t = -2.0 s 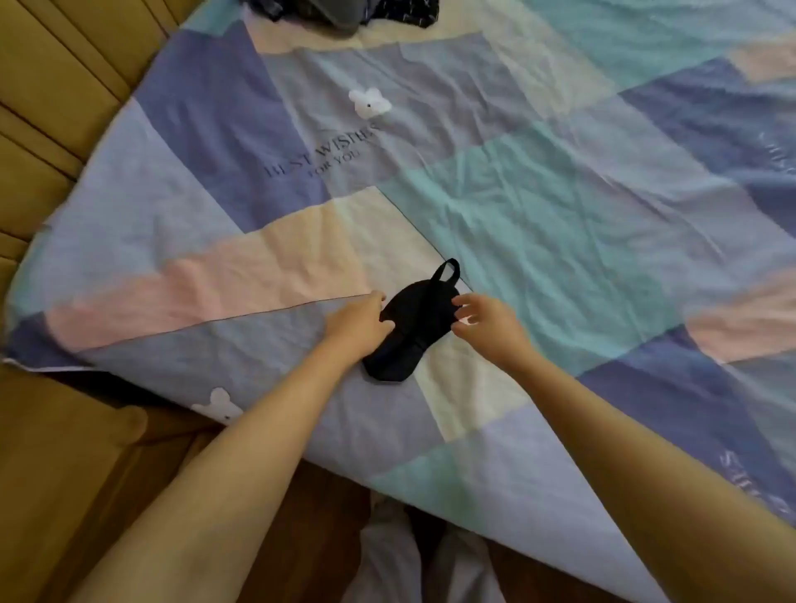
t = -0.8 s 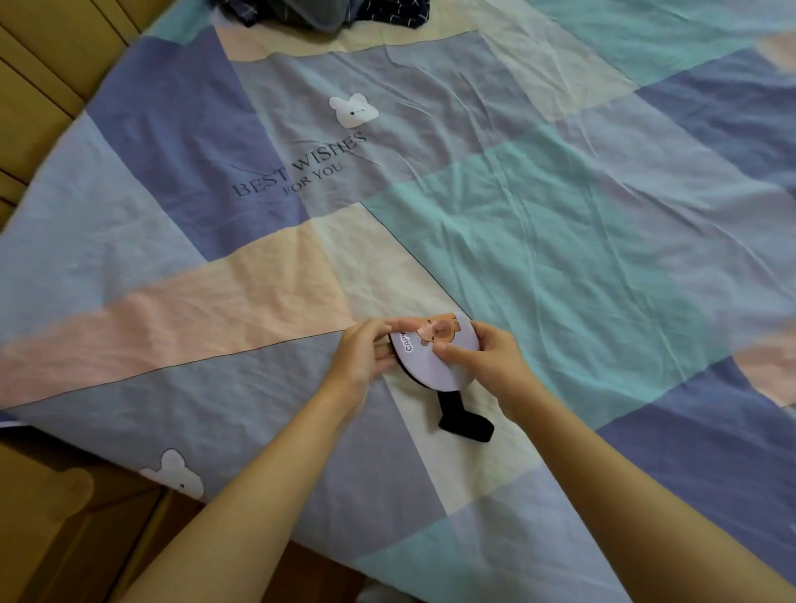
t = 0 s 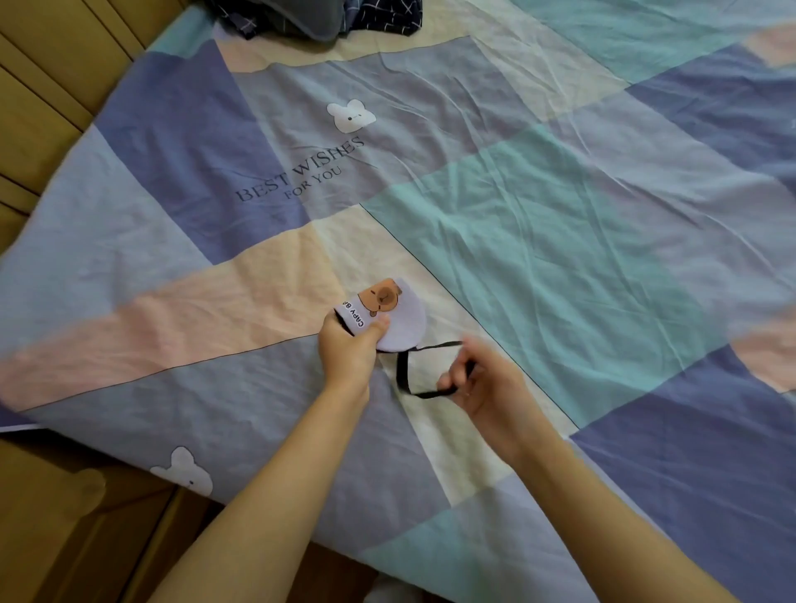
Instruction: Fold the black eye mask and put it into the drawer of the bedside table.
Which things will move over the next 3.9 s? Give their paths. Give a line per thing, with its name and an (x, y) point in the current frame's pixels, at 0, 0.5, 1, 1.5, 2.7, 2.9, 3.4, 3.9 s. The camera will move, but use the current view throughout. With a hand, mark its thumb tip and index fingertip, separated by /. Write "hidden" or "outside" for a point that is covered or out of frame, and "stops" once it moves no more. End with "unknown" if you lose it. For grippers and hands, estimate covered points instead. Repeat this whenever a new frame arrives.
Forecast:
black eye mask with lavender capybara front: (384, 316) (380, 303) (423, 319) (450, 359) (296, 386) (162, 518) outside outside
wooden bedside table drawer: (114, 545) (114, 545) (114, 545) (114, 545) (114, 545) (114, 545) (114, 545) outside
left hand: (385, 318)/(366, 308) (381, 305)/(361, 296) (426, 321)/(408, 305) (448, 355)/(447, 334) (207, 413)/(193, 385) (106, 556)/(83, 525) outside outside
right hand: (458, 337)/(450, 360) (506, 342)/(483, 358) (448, 365)/(468, 314) (444, 369)/(448, 333) (303, 388)/(282, 353) (178, 505)/(138, 473) outside outside

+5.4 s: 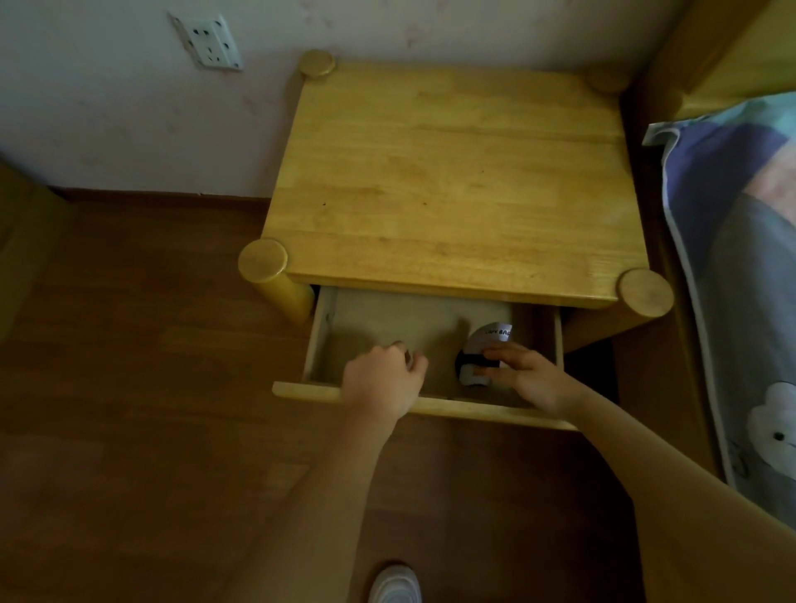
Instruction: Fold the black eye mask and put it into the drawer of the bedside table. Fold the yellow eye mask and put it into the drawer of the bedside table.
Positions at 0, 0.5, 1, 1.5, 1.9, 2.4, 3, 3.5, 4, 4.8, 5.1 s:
black eye mask with lavender capybara front: (485, 356) (499, 366) hidden hidden hidden hidden hidden hidden hidden hidden hidden
left hand: (419, 346)/(406, 366) (410, 351)/(406, 350) unknown

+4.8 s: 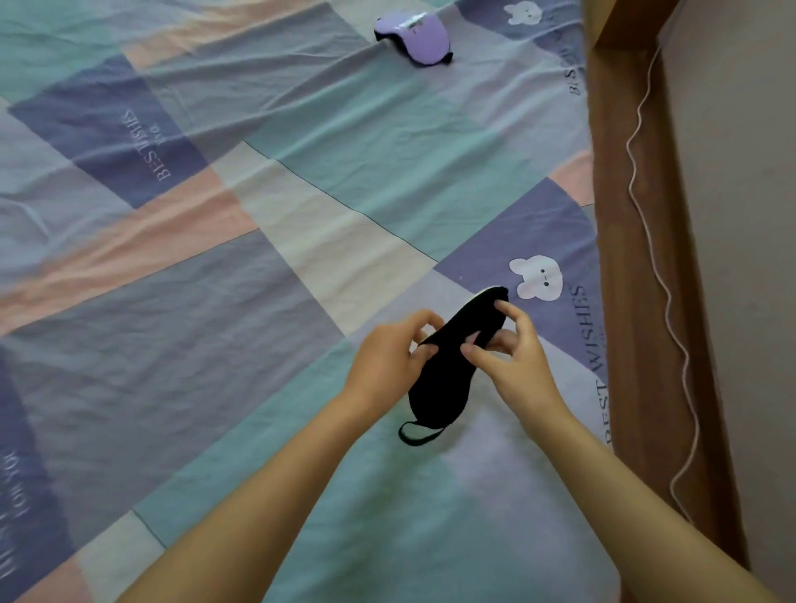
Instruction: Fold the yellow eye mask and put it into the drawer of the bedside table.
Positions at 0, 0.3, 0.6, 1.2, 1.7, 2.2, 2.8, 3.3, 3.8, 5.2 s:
yellow eye mask with black back: (454, 356) (429, 313) (420, 310) (441, 371) (415, 312) (401, 337) (383, 325) (422, 346) (470, 399) outside
left hand: (433, 343)/(445, 333) (379, 318)/(397, 306) (374, 317)/(393, 313) (443, 355)/(409, 321) (410, 304)/(393, 280) (399, 327)/(386, 308) (374, 318)/(355, 302) (428, 351)/(428, 318) (466, 404)/(486, 382) outside
right hand: (463, 346)/(487, 304) (473, 362)/(497, 344) (472, 381)/(475, 364) (448, 354)/(437, 355) (435, 397)/(445, 407) (512, 320)/(489, 298) (491, 378)/(484, 335) (429, 407)/(454, 341) (459, 413)/(463, 380) unknown

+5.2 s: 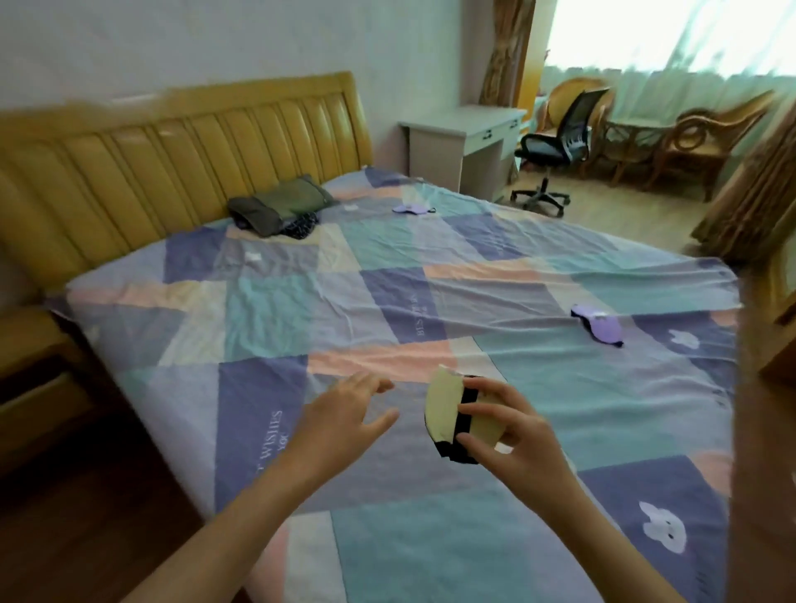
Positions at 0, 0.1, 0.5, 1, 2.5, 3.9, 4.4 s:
yellow eye mask with black back: (464, 416) (393, 377) outside hidden outside outside outside
left hand: (400, 406)/(392, 384) (333, 380)/(327, 355) outside unknown
right hand: (459, 435)/(454, 409) (396, 403)/(389, 374) outside outside outside outside outside

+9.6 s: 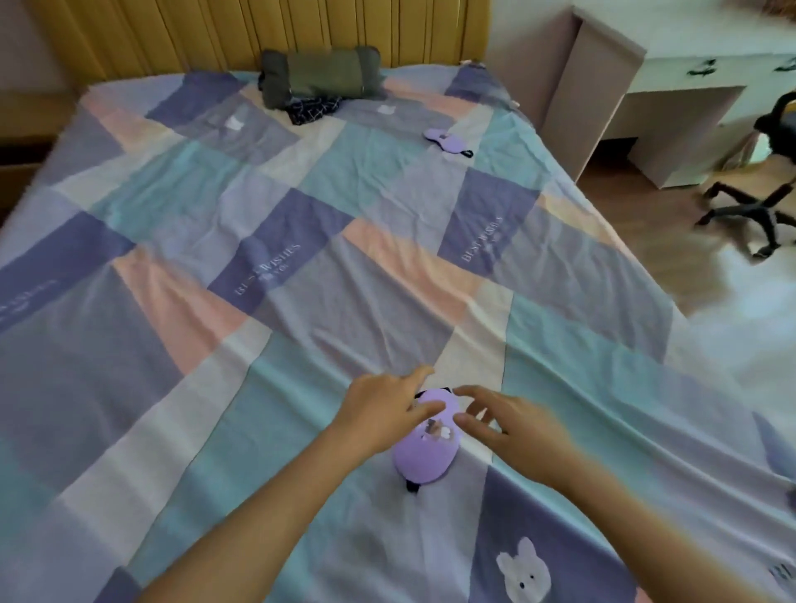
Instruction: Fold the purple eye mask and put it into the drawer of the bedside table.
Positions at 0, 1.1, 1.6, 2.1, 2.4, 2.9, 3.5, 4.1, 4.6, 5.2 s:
purple eye mask: (428, 436) (428, 389) (400, 367) (368, 366) (361, 371) (371, 392) (356, 381) (396, 424) (381, 413) (185, 290)
left hand: (443, 394)/(433, 357) (441, 385)/(439, 378) (410, 360)/(404, 355) (377, 355)/(367, 351) (370, 361)/(360, 355) (379, 385)/(371, 374) (364, 371)/(353, 362) (396, 423)/(402, 411) (381, 401)/(372, 387) (128, 255)/(133, 233)
right hand: (453, 412)/(448, 388) (446, 385)/(441, 382) (398, 426)/(398, 421) (407, 434)/(410, 438) (420, 417)/(419, 431) (443, 376)/(424, 364) (420, 409)/(416, 381) (386, 426)/(396, 391) (382, 423)/(396, 387) (197, 346)/(148, 246)

